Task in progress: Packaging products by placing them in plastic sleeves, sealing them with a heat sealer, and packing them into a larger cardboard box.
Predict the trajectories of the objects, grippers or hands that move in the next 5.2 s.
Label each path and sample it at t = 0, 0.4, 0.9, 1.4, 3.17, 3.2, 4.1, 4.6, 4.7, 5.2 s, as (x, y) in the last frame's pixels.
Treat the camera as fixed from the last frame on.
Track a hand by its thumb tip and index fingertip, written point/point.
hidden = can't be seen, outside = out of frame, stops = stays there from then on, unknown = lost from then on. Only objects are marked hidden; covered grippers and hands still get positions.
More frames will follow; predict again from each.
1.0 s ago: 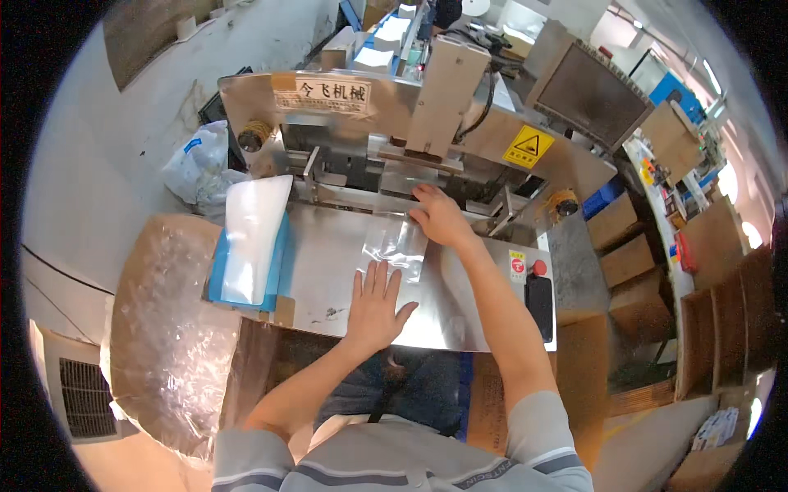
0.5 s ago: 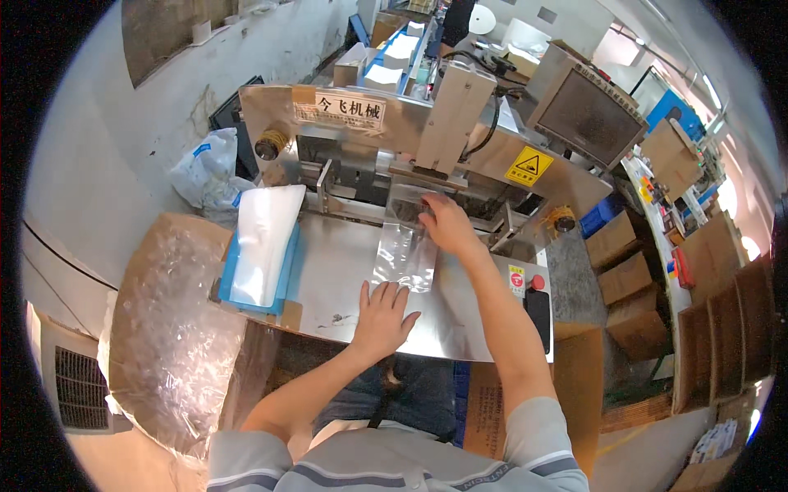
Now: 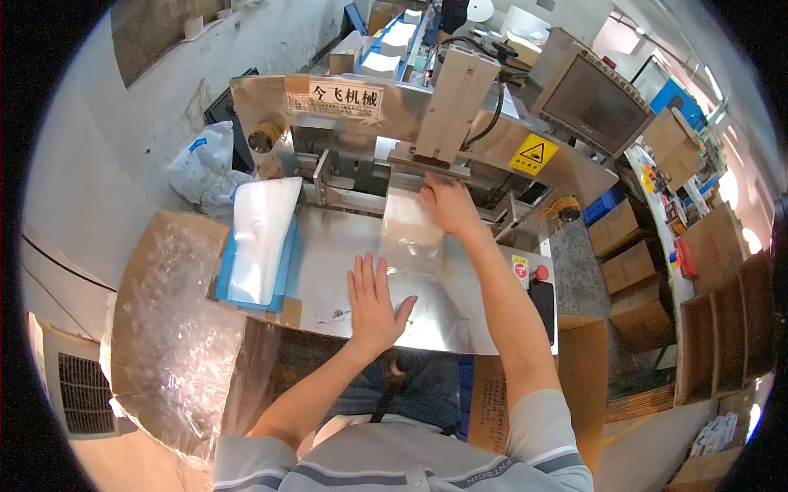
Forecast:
white tissue pack: (412, 215) (412, 215) (415, 238) (435, 272) (508, 452) (507, 440) (472, 462) hidden hidden hidden
left hand: (415, 300)/(384, 262) (411, 299)/(379, 261) (405, 282)/(372, 249) (391, 258)/(388, 255) (456, 322)/(450, 320) (455, 321)/(448, 319) (445, 320)/(442, 318) (470, 333)/(473, 328) (470, 331)/(473, 324) (441, 329)/(441, 316)
right hand: (430, 194)/(432, 177) (447, 218)/(452, 199) (447, 250)/(450, 240) (440, 263)/(449, 248) (501, 450)/(515, 442) (503, 444)/(517, 438) (470, 473)/(474, 465) (492, 390)/(497, 387) (496, 388)/(500, 386) (550, 388)/(540, 388)

